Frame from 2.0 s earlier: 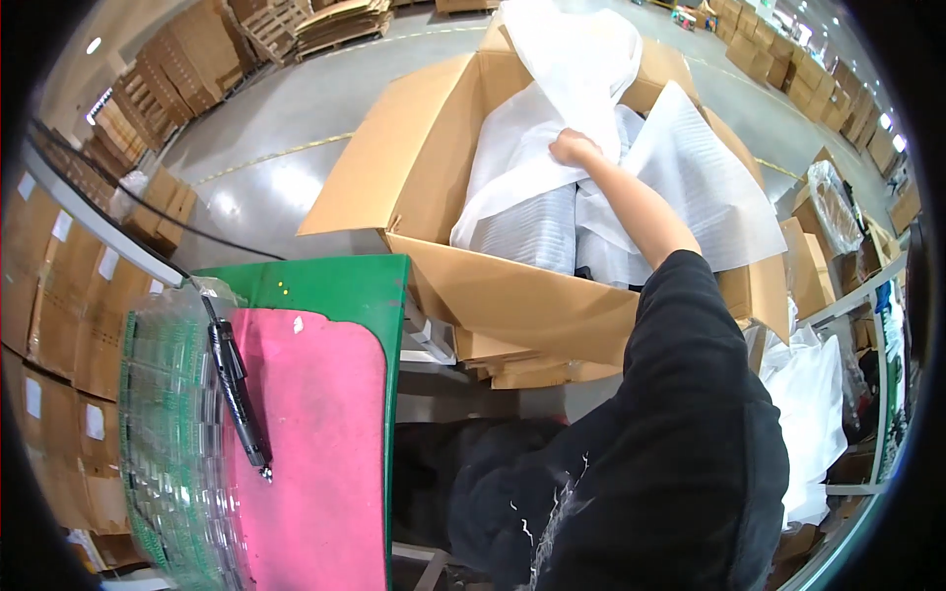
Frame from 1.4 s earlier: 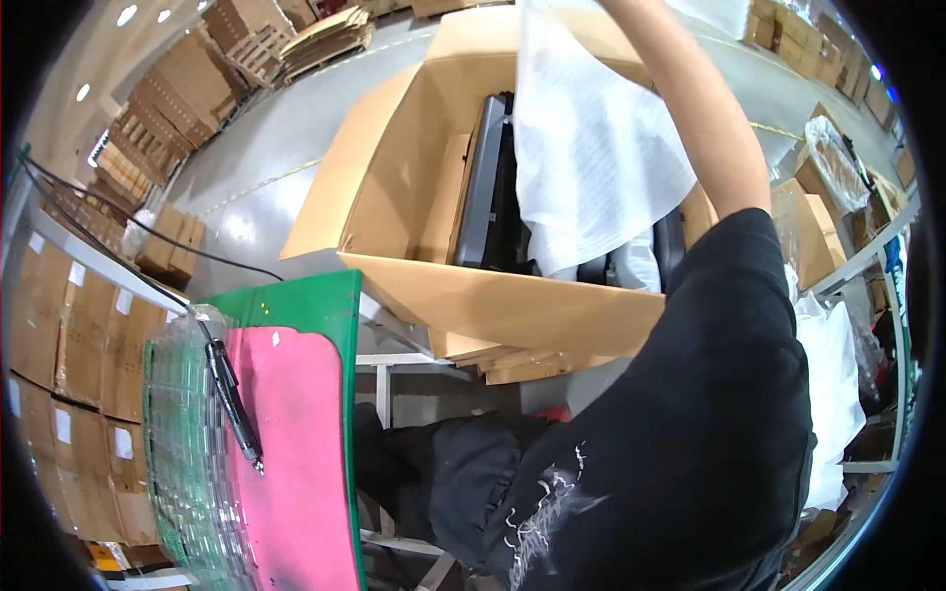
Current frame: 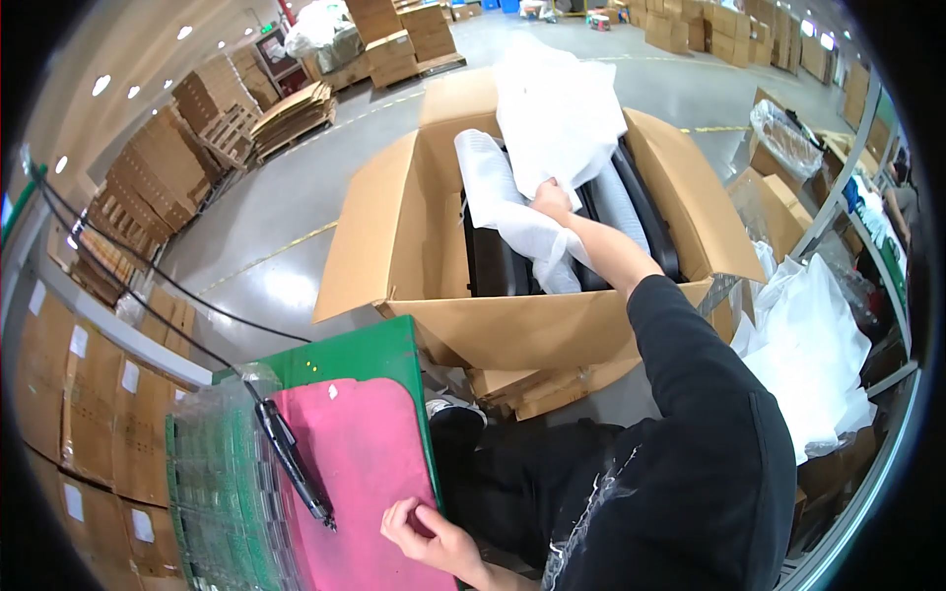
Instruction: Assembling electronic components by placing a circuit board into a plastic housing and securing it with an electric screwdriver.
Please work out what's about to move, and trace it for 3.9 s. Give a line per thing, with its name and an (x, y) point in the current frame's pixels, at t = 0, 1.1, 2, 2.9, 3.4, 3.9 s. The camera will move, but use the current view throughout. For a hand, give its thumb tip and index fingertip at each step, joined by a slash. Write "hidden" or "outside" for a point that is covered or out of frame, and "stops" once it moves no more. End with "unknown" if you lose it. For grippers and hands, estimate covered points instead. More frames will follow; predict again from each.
white foam wrapping sheets: (550, 133) (561, 89) (574, 123) (806, 94) (799, 364) (783, 384)
black plastic housing: hidden (442, 40) hidden (507, 227) stops
left hand: (422, 512)/(417, 506) (435, 507)/(427, 502) (444, 506)/(436, 498) (425, 517)/(421, 508) (414, 486)/(400, 481) (449, 431)/(425, 427)
right hand: (532, 202)/(553, 184) (549, 75)/(560, 75) (558, 98)/(563, 90) (682, 5)/(688, 2) unknown

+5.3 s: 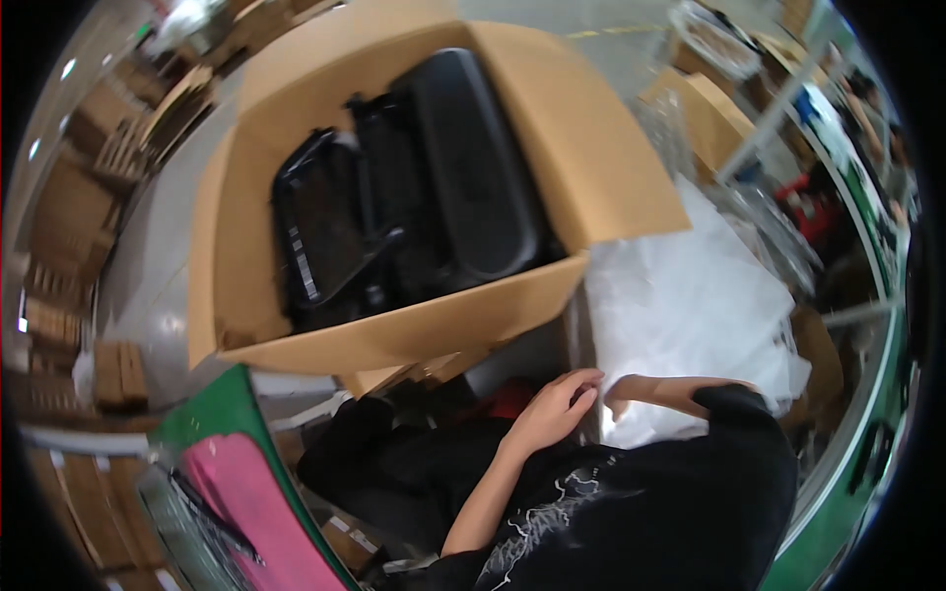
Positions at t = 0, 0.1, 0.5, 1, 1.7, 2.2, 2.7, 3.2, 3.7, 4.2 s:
black plastic housing: (325, 222) (325, 222) (313, 222) (300, 228) (319, 553) (316, 547) stops
left hand: (589, 392)/(594, 376) (545, 400)/(551, 383) (406, 522)/(385, 451) outside outside outside outside outside outside outside
right hand: (609, 424)/(605, 411) (598, 426)/(594, 419) (360, 234)/(380, 210) (314, 296)/(305, 295) outside outside outside outside outside outside

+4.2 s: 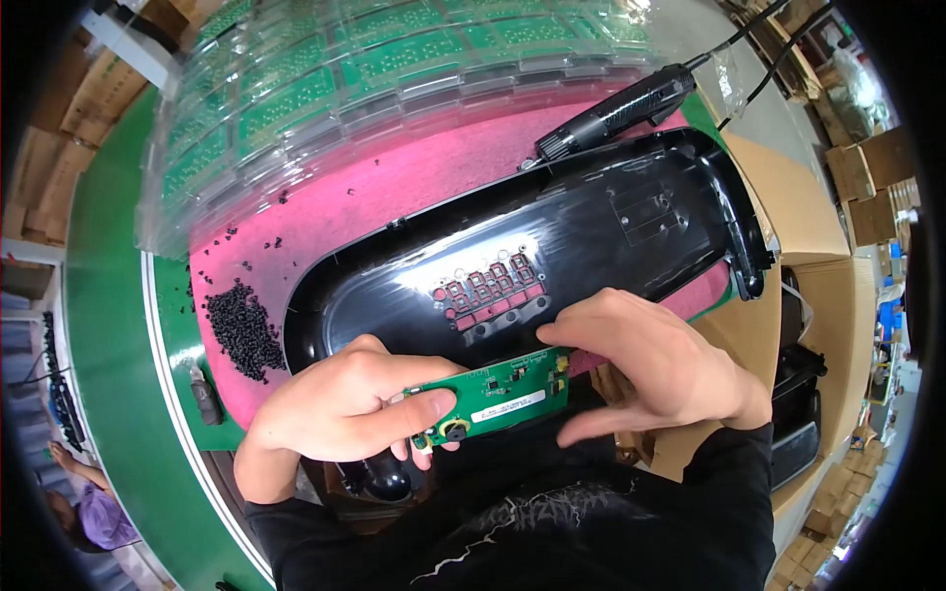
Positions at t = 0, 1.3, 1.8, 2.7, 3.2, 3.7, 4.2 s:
green circuit board: (491, 399) (489, 279) (488, 284) (477, 288) stops
black electric screwdriver: (615, 115) (615, 115) (615, 115) (615, 115) (625, 98) (643, 57) (694, 320)
left hand: (452, 397)/(483, 396) (431, 349)/(418, 265) (425, 356)/(417, 272) (377, 281)/(360, 239) (280, 241)/(281, 231) (278, 243)/(275, 232) (423, 328)/(422, 303)
right hand: (569, 418)/(553, 330) (556, 304)/(538, 228) (557, 304)/(539, 234) (595, 253)/(608, 143) (663, 59)/(688, 36) outside unknown

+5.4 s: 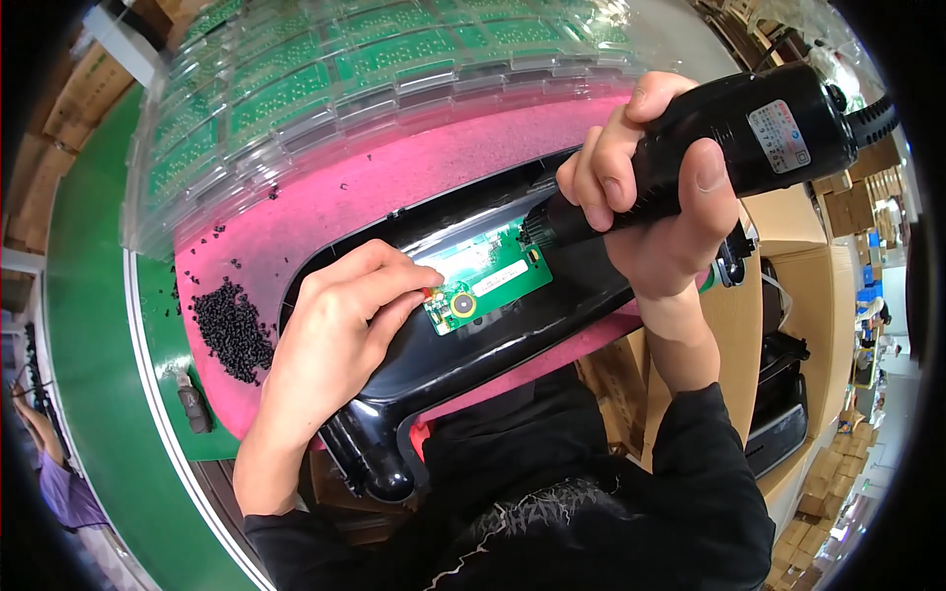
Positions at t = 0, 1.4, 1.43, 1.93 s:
black electric screwdriver: (695, 151) (673, 149) (670, 143) (662, 182)
right hand: (722, 144)/(626, 94) (674, 167)/(590, 103) (659, 161)/(581, 104) (700, 210)/(575, 93)

